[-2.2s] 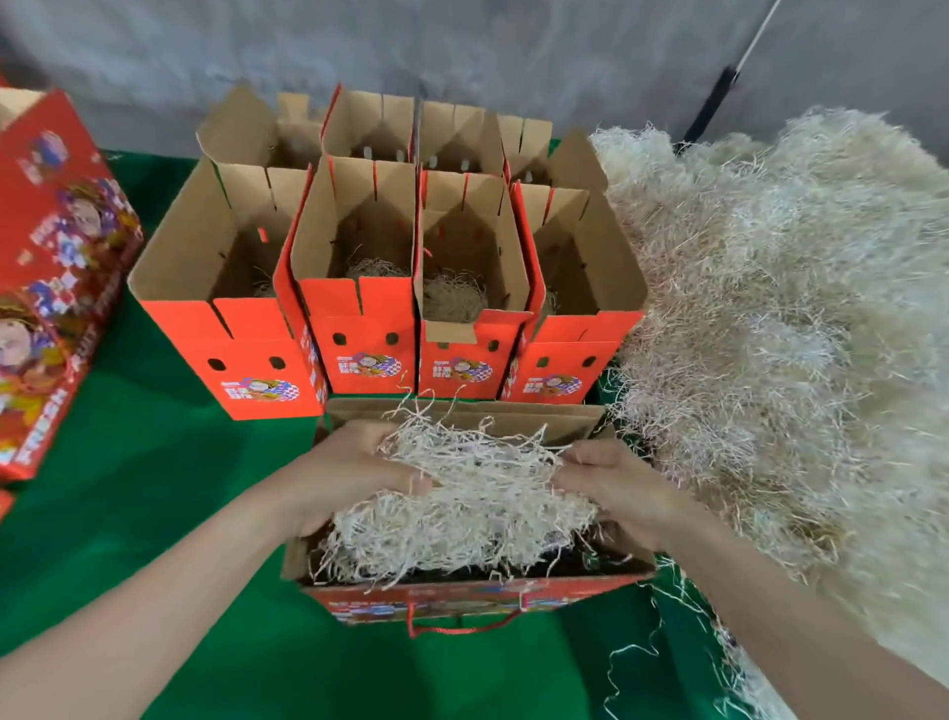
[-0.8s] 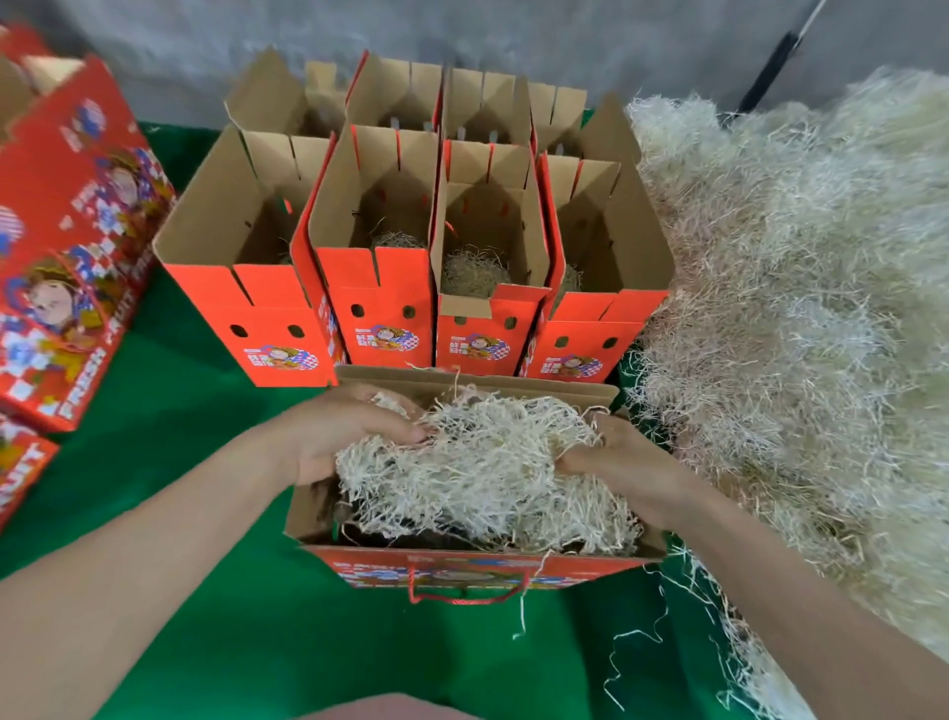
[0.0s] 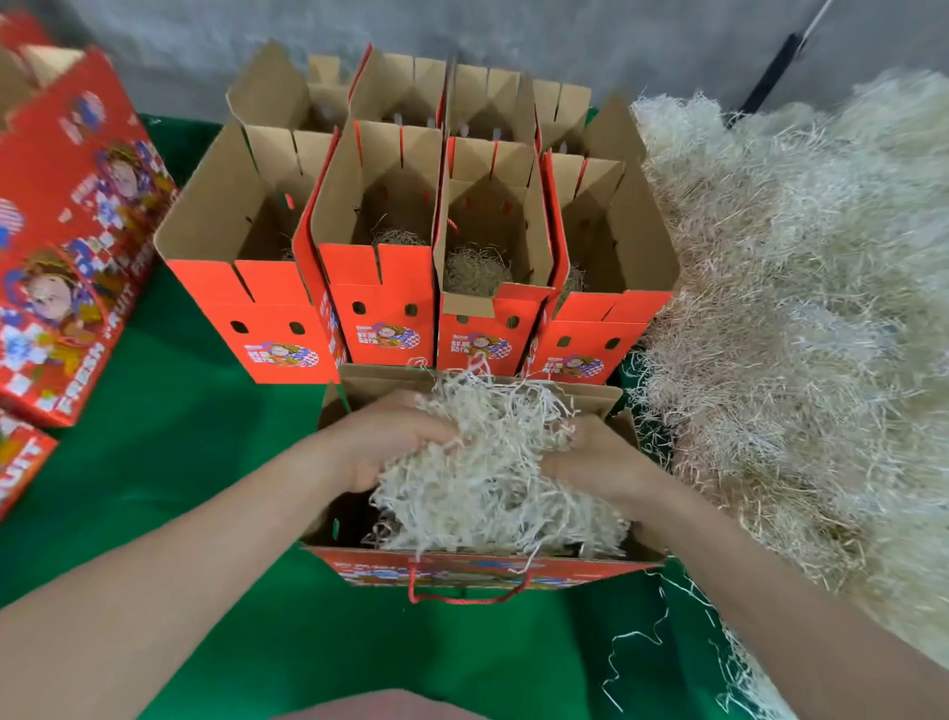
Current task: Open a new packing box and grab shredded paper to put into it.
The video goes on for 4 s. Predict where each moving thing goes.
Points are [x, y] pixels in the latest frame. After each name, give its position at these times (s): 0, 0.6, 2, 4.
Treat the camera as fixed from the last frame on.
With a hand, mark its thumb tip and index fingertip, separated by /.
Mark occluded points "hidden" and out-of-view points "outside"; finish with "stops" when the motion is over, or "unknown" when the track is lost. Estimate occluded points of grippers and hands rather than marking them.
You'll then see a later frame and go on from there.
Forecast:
clump of shredded paper: [489, 475] [523, 473] [494, 471] [463, 523]
left hand: [463, 440]/[432, 406] [426, 449]/[438, 427] [456, 493]/[466, 451] [397, 479]/[408, 478]
right hand: [541, 470]/[524, 456] [540, 455]/[571, 411] [492, 429]/[502, 413] [506, 507]/[499, 504]

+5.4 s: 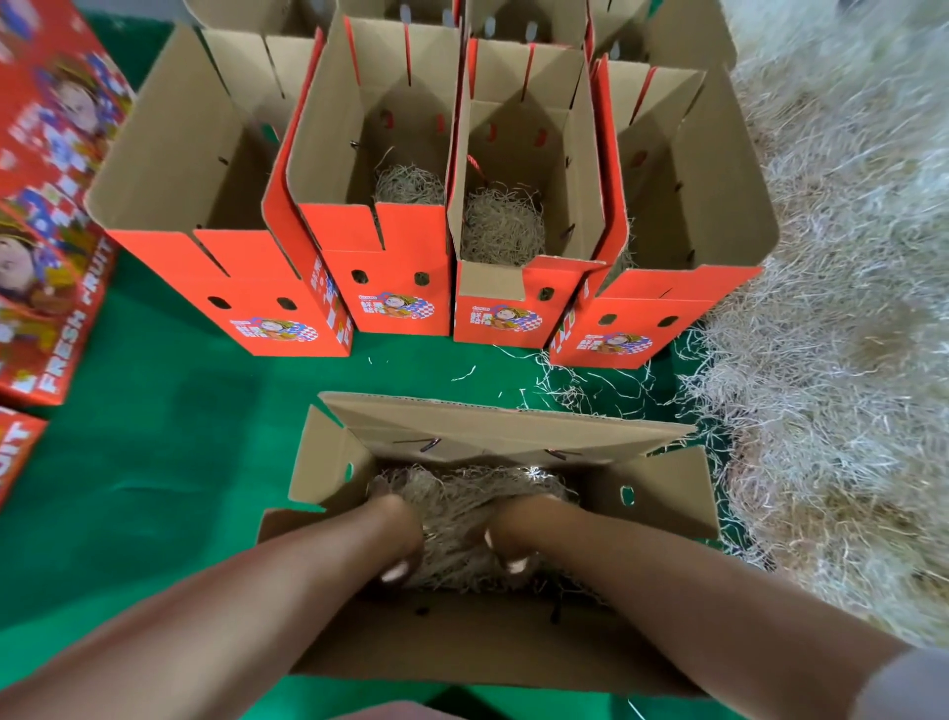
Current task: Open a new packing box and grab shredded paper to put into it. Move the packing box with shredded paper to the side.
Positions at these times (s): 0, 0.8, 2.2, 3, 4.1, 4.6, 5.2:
red cardboard fruit box: [489, 549] [489, 549] [489, 549] [501, 515] [402, 439] outside outside
clump of shredded paper: [463, 527] [488, 536] [478, 543] outside stops
left hand: [377, 567]/[379, 555] [413, 560]/[455, 531] [419, 502]/[419, 497] [383, 475]/[394, 406] [346, 549]/[325, 478] unknown
right hand: [519, 555]/[483, 535] [561, 536]/[544, 528] [556, 522]/[545, 515] [591, 400]/[589, 351] [499, 430]/[479, 409] [488, 36]/outside outside

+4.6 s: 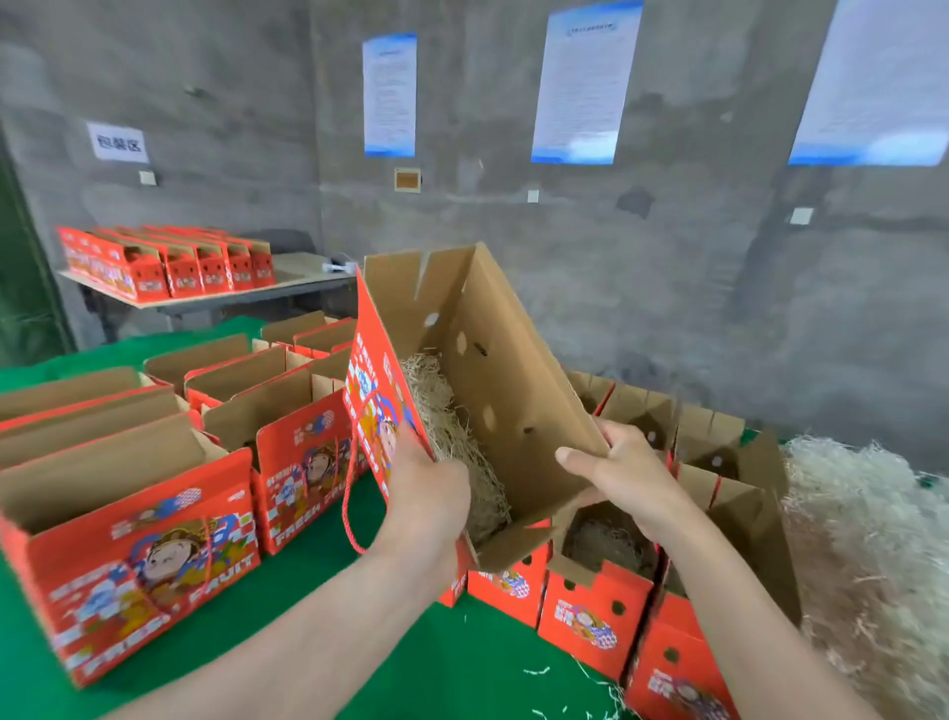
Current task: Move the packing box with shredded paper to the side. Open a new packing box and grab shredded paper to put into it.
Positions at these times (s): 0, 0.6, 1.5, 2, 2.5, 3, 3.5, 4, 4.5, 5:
red cardboard fruit box: [467, 408] [628, 333] [749, 417] [728, 399] stops
red cardboard fruit box: [130, 542] [130, 542] [130, 542] [130, 542] [130, 542] [130, 542] [151, 557] [177, 609] [264, 622] [515, 708]
red cardboard fruit box: [285, 453] [285, 453] [285, 453] [285, 453] [285, 453] [285, 453] [285, 453] [290, 440] [305, 466] [305, 466]
left hand: [448, 475]/[438, 412] [594, 331]/[601, 313] [729, 433]/[717, 406] [666, 462]/[672, 425] [531, 412]/[543, 397] [199, 416]/[212, 420] [143, 457]/[147, 439] [143, 503]/[125, 500] [280, 515]/[268, 511] [485, 569]/[472, 566]
right hand: [555, 447]/[548, 427] [698, 389]/[708, 353] [721, 464]/[747, 434] [720, 485]/[729, 465] [729, 440]/[733, 435] [234, 465]/[225, 452] [210, 488]/[216, 493] [263, 494]/[288, 479] [397, 574]/[377, 564] [650, 672]/[664, 688]

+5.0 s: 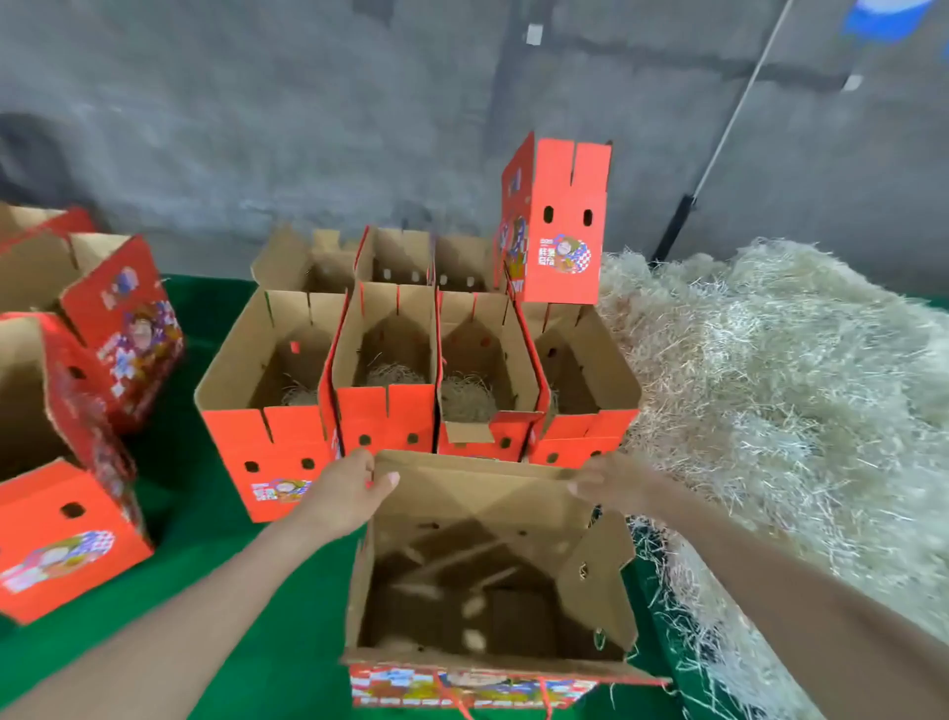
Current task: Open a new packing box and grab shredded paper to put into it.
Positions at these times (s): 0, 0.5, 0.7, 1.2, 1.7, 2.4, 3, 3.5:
red cardboard fruit box: [492, 579] [462, 575] [458, 576] [512, 526] stops
clump of shredded paper: hidden hidden hidden hidden [823, 432] [809, 351] [838, 310] [801, 434]
left hand: [395, 472]/[377, 475] [404, 466]/[383, 474] [456, 471]/[445, 451] [616, 406]/[632, 412] [854, 430]/[787, 369] [779, 358]/[798, 356] [834, 339]/[832, 335] [814, 453]/[789, 404]
right hand: [571, 484]/[577, 488] [579, 464]/[579, 470] [584, 466]/[576, 467] [744, 440]/[741, 415] [888, 467]/[877, 447] [892, 420]/[912, 327] [824, 422]/[865, 321] [834, 415]/[820, 403]

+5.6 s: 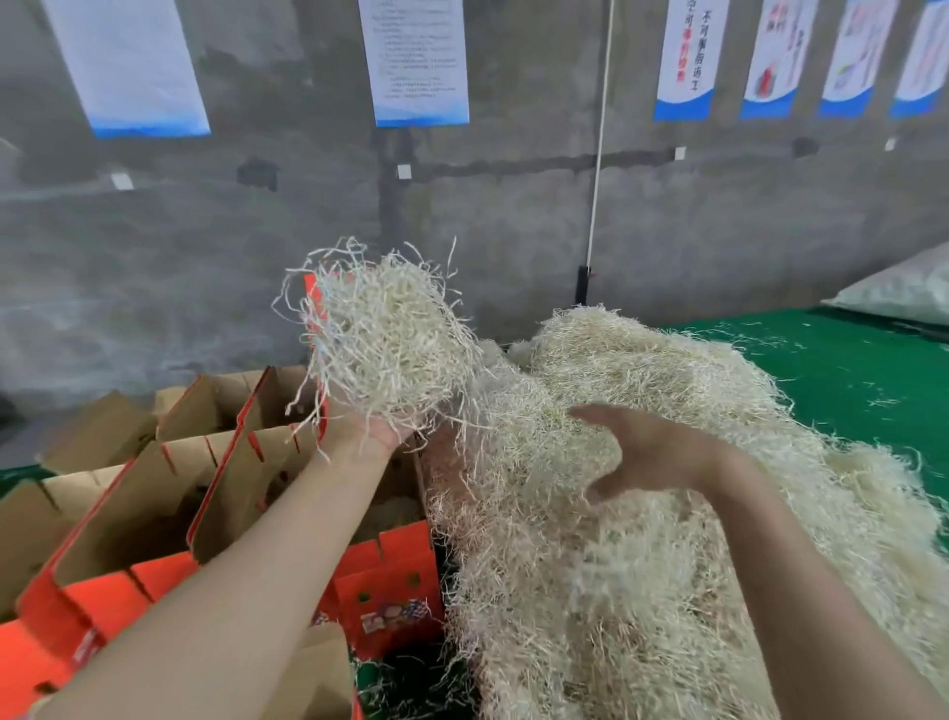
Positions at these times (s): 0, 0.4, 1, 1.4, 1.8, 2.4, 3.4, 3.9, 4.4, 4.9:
clump of shredded paper: [389, 338] [283, 469] [81, 718] outside outside outside outside outside outside outside
right hand: [577, 494]/[558, 398] [349, 460]/[338, 463] [139, 695]/[111, 702] outside outside outside outside outside outside outside/[255, 689]

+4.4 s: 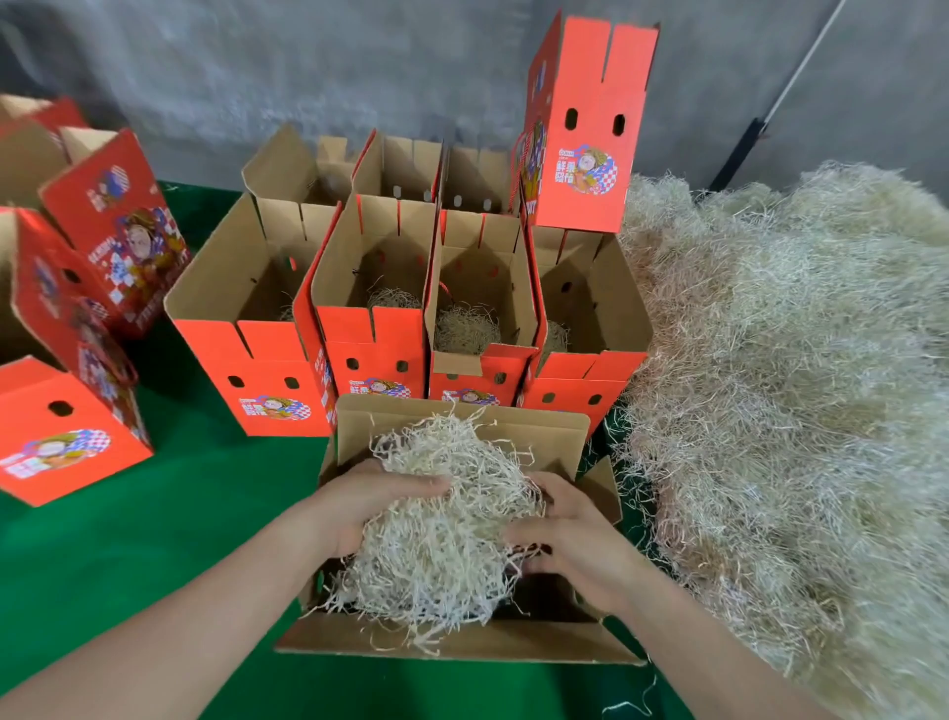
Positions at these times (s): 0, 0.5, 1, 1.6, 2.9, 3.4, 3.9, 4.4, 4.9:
clump of shredded paper: [442, 527] [461, 538] [464, 537] [495, 533] [497, 541] [486, 545] [468, 533] [449, 524] [454, 555]
left hand: [459, 482]/[395, 459] [457, 548]/[424, 479] [488, 466]/[440, 463] [449, 508]/[419, 463] [450, 511]/[430, 461] [500, 500]/[467, 487] [468, 503]/[440, 480] [442, 498]/[392, 462] [440, 535]/[434, 514]
right hand: [494, 537]/[506, 474] [527, 498]/[529, 444] [461, 540]/[481, 475] [506, 516]/[543, 463] [522, 488]/[533, 480] [497, 502]/[491, 483] [505, 501]/[502, 492] [528, 512]/[533, 471] [453, 519]/[499, 497]

